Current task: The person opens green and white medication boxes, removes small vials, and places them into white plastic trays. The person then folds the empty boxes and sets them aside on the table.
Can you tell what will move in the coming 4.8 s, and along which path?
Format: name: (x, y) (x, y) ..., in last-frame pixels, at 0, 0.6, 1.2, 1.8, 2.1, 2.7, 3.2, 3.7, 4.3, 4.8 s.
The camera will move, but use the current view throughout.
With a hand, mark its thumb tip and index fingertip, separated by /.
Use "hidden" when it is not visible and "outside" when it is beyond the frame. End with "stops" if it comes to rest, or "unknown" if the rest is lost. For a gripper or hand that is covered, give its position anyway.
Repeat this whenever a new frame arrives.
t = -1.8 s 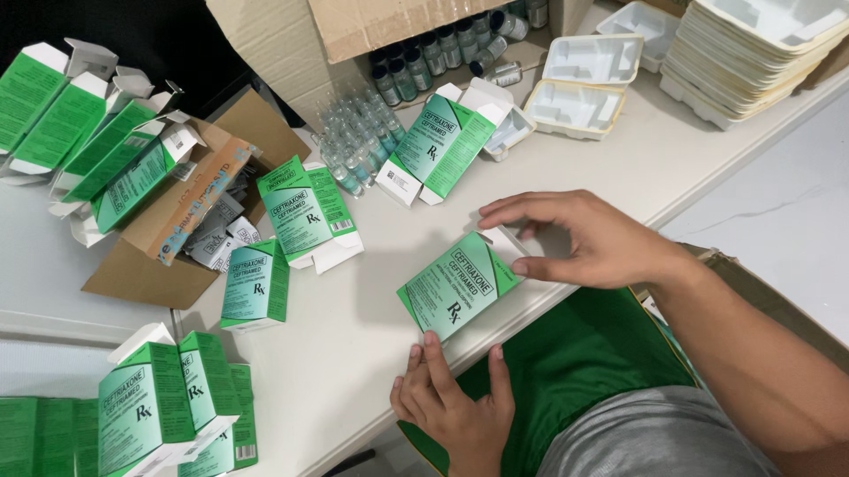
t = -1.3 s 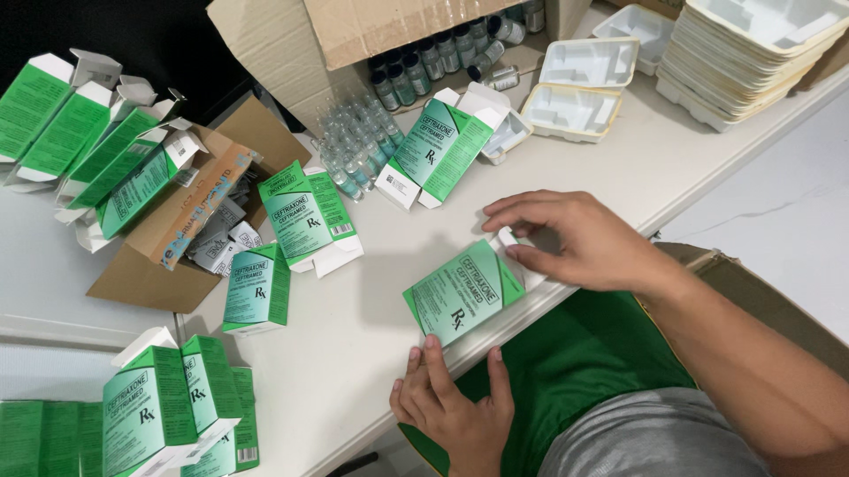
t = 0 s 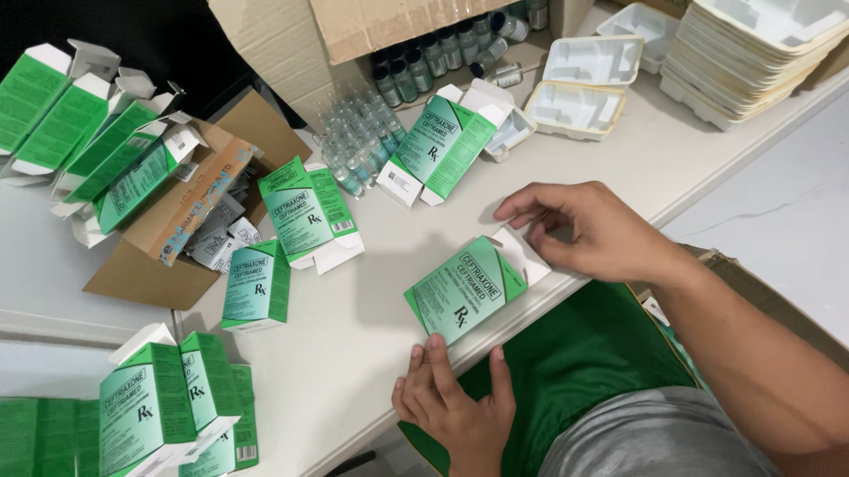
right hand: (539, 238)/(503, 217) (526, 252)/(489, 236) (519, 257)/(493, 240) (518, 255)/(494, 240) (516, 255)/(492, 240) (517, 255)/(494, 240) (519, 254)/(496, 240) stops

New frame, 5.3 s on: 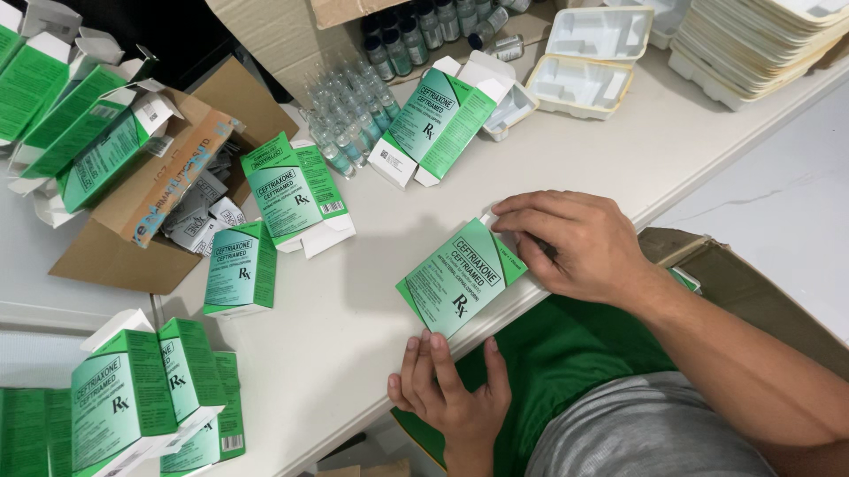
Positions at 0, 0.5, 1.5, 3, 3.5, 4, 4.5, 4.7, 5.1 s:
right hand: (521, 236)/(502, 229) (521, 238)/(503, 230) (523, 238)/(505, 230) (508, 245)/(504, 234) (520, 257)/(508, 230) (533, 267)/(516, 238) (538, 280)/(515, 238) (536, 279)/(514, 238) (542, 276)/(518, 243)

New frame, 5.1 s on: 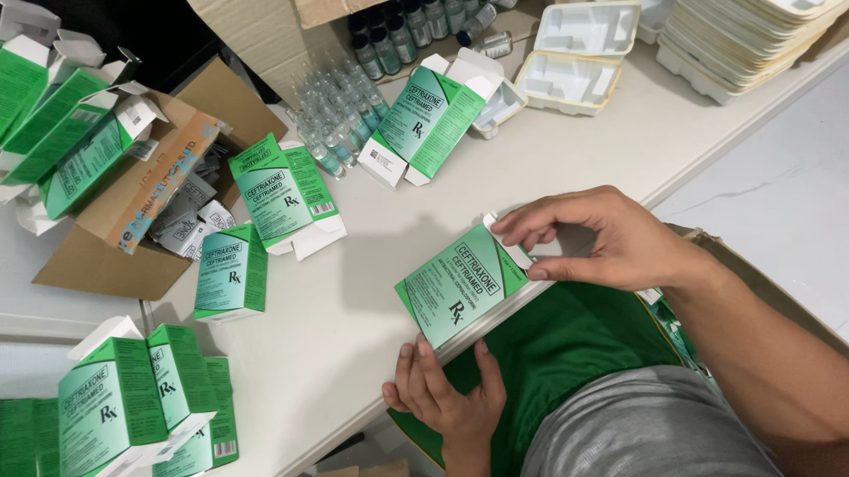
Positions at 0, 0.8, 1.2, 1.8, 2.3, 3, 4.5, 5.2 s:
right hand: (536, 274)/(512, 242) (522, 256)/(503, 235) (529, 260)/(513, 242) (527, 255)/(509, 233) (527, 258)/(510, 239) (519, 244)/(502, 232) (517, 245)/(504, 235) (520, 238)/(499, 223)

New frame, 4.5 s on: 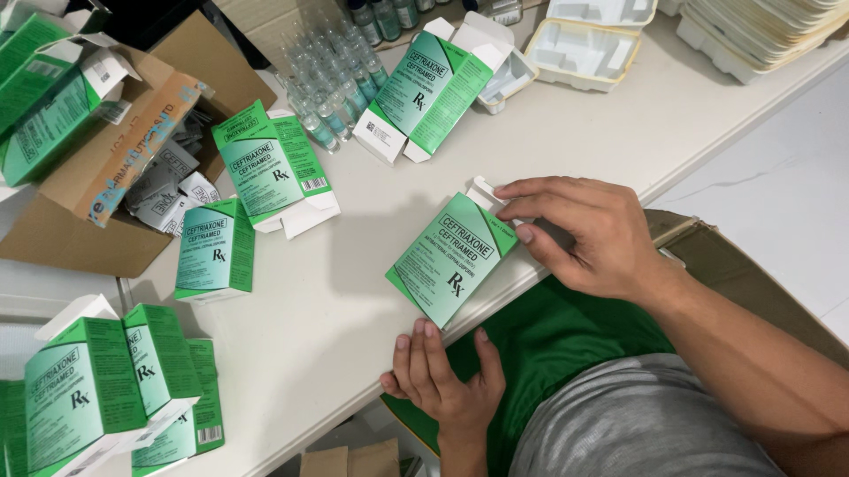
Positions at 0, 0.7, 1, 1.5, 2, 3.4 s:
green and white Ceftriaxone medication box: (452, 258) (454, 257) (451, 260) (456, 263) (451, 259) (436, 247)
right hand: (523, 226)/(509, 216) (526, 219)/(505, 202) (528, 229)/(508, 202) (534, 222)/(514, 200) (519, 223)/(510, 212) (467, 303)/(439, 254)

